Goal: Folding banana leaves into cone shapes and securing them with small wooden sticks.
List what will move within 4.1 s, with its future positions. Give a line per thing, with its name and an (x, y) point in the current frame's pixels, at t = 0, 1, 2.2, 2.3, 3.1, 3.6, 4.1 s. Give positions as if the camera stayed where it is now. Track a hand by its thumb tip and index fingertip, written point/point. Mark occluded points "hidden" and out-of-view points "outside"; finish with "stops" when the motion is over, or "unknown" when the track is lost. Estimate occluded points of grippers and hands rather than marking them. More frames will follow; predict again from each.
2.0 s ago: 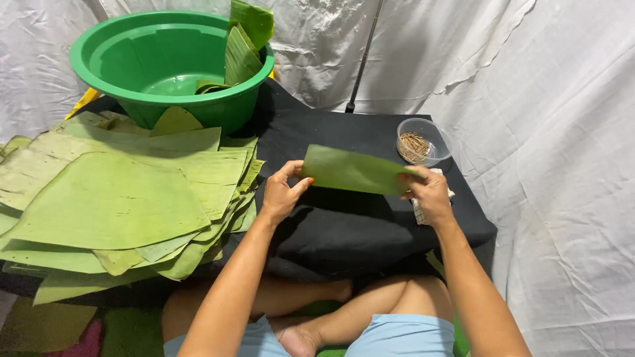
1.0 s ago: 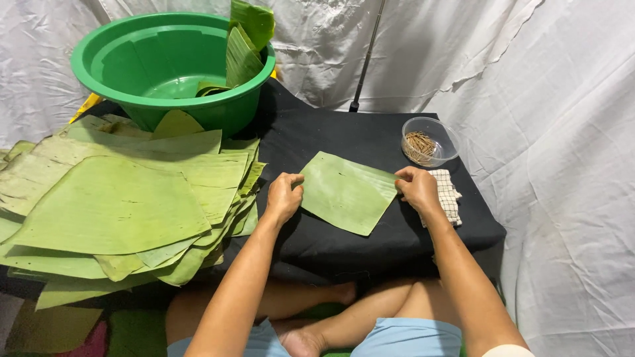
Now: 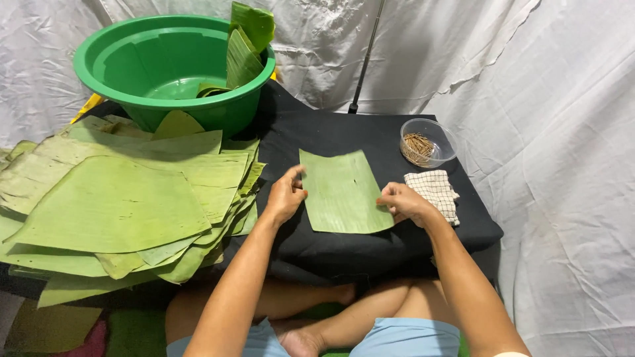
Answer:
green banana leaf piece: (343, 193) (346, 197) (349, 213) (349, 214) (341, 202) (347, 199) (351, 196)
left hand: (304, 193)/(305, 170) (304, 194)/(312, 182) (310, 193)/(322, 183) (313, 193)/(323, 182) (307, 182)/(307, 178) (318, 187)/(321, 188) (330, 195)/(330, 182)
right hand: (376, 200)/(385, 201) (390, 193)/(390, 185) (383, 182)/(382, 176) (382, 182)/(382, 175) (345, 187)/(391, 152) (355, 189)/(393, 154) (353, 196)/(370, 172)

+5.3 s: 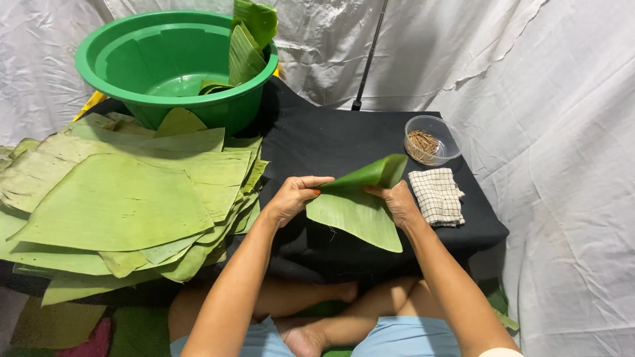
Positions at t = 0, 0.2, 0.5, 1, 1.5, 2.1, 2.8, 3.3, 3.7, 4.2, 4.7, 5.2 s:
green banana leaf piece: (360, 198) (361, 201) (359, 207) (354, 185) (360, 195) (357, 195) (365, 197) (364, 178) (359, 179) (379, 188) (383, 166) (407, 157)
left hand: (316, 194)/(328, 180) (316, 198)/(329, 186) (324, 198)/(328, 183) (317, 190)/(320, 171) (314, 194)/(321, 184) (319, 191)/(320, 177) (322, 199)/(328, 185) (323, 189)/(324, 175) (324, 192)/(328, 171) (334, 200)/(339, 184) (344, 187)/(344, 167) (370, 187)/(373, 169)
right hand: (362, 191)/(370, 178) (367, 188)/(370, 176) (368, 187)/(364, 174) (372, 191)/(368, 179) (369, 190)/(367, 183) (372, 200)/(371, 182) (380, 194)/(376, 177) (386, 167)/(393, 147) (384, 171)/(385, 157) (388, 173)/(386, 152) (419, 158)/(404, 157) (444, 147)/(426, 143)

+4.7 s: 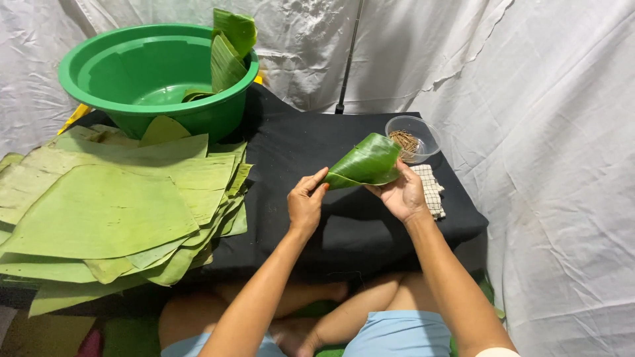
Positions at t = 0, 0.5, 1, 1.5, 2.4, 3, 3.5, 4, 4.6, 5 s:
green banana leaf piece: (366, 164) (389, 155) (398, 138) (396, 136) (393, 138) (371, 140) (361, 141) (360, 139) (366, 145) (366, 156)
left hand: (329, 186)/(327, 167) (355, 185)/(356, 167) (373, 167)/(373, 151) (375, 168)/(372, 154) (381, 162)/(385, 157) (377, 152)/(367, 151) (369, 148)/(340, 137) (369, 152)/(332, 132) (361, 139)/(358, 139) (362, 143)/(358, 143)
right hand: (400, 155)/(386, 154) (424, 143)/(407, 140) (423, 126)/(420, 123) (418, 133)/(426, 123) (404, 130)/(410, 122) (388, 137)/(389, 124) (380, 151)/(379, 137) (374, 167)/(378, 146) (389, 158)/(386, 147) (384, 166)/(382, 151)

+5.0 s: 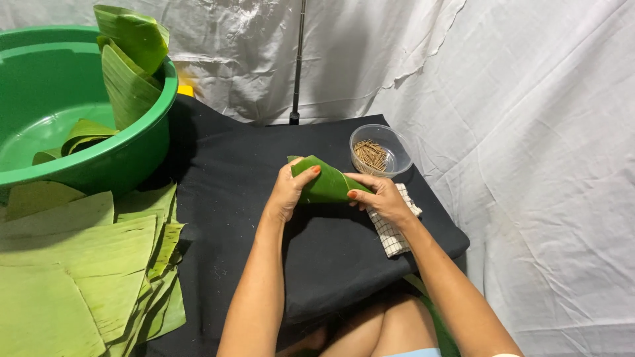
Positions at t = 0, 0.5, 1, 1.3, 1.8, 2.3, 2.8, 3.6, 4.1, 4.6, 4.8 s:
green banana leaf piece: (326, 182) (321, 187) (329, 172) (332, 168) (336, 173) (342, 179) (347, 178) (357, 158) (349, 188) stops
left hand: (319, 168)/(315, 167) (309, 167)/(303, 171) (340, 179)/(333, 145) (334, 180)/(349, 165) (344, 190)/(343, 157) (340, 186)/(340, 172) (345, 178)/(344, 176) (353, 159)/(353, 158) (349, 168)/(350, 169) (346, 166)/(348, 155) (349, 166)/(353, 156)
right hand: (348, 194)/(345, 175) (338, 202)/(334, 182) (348, 188)/(350, 166) (354, 182)/(355, 163) (353, 186)/(357, 166) (350, 189)/(352, 171) (361, 186)/(359, 161) (380, 175)/(374, 167) (384, 172)/(379, 171) (384, 167)/(380, 166) (387, 168)/(380, 169)

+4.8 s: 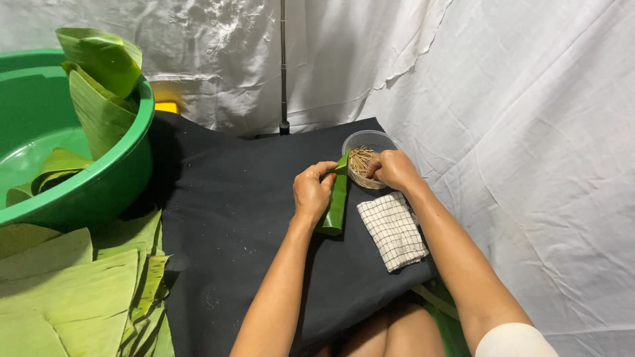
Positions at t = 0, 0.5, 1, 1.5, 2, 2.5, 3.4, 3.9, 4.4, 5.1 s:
right hand: (375, 175)/(368, 176) (366, 179)/(363, 178) (365, 181)/(364, 180) (361, 176)/(365, 178) (371, 175)/(370, 174) (387, 166)/(382, 164) (379, 159)/(376, 155) (375, 178)/(375, 178) (368, 167)/(366, 165) (355, 177)/(354, 175)

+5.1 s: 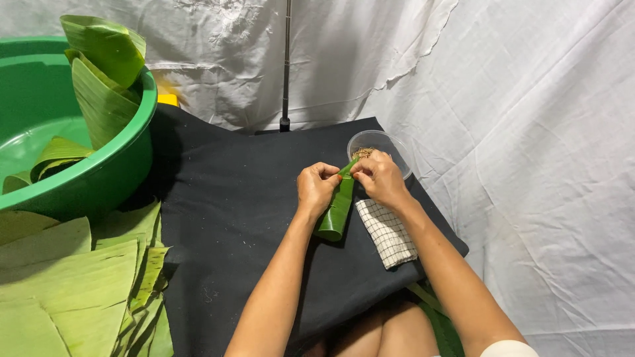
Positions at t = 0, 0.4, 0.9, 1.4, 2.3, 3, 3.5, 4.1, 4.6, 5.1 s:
green banana leaf piece: (336, 204) (337, 205) (336, 207) (336, 208) (325, 151) (326, 156) (333, 162) (336, 162) (337, 195) (340, 205)
small wooden stick: (350, 174) hidden hidden hidden (367, 150) (360, 186) (366, 190) hidden hidden hidden
left hand: (339, 180)/(339, 173) (339, 180)/(340, 174) (340, 181)/(340, 174) (342, 182)/(344, 175) (326, 147)/(284, 137) (329, 161)/(327, 153) (330, 161)/(324, 175) (326, 160)/(324, 161) (353, 178)/(347, 173) (353, 172)/(350, 173)
right hand: (355, 176)/(354, 174) (354, 177)/(351, 176) (349, 178)/(350, 176) (353, 181)/(354, 178) (382, 154)/(381, 149) (366, 172)/(370, 157) (365, 176)/(366, 165) (364, 172)/(373, 147) (357, 178)/(355, 149) (357, 171)/(362, 164)

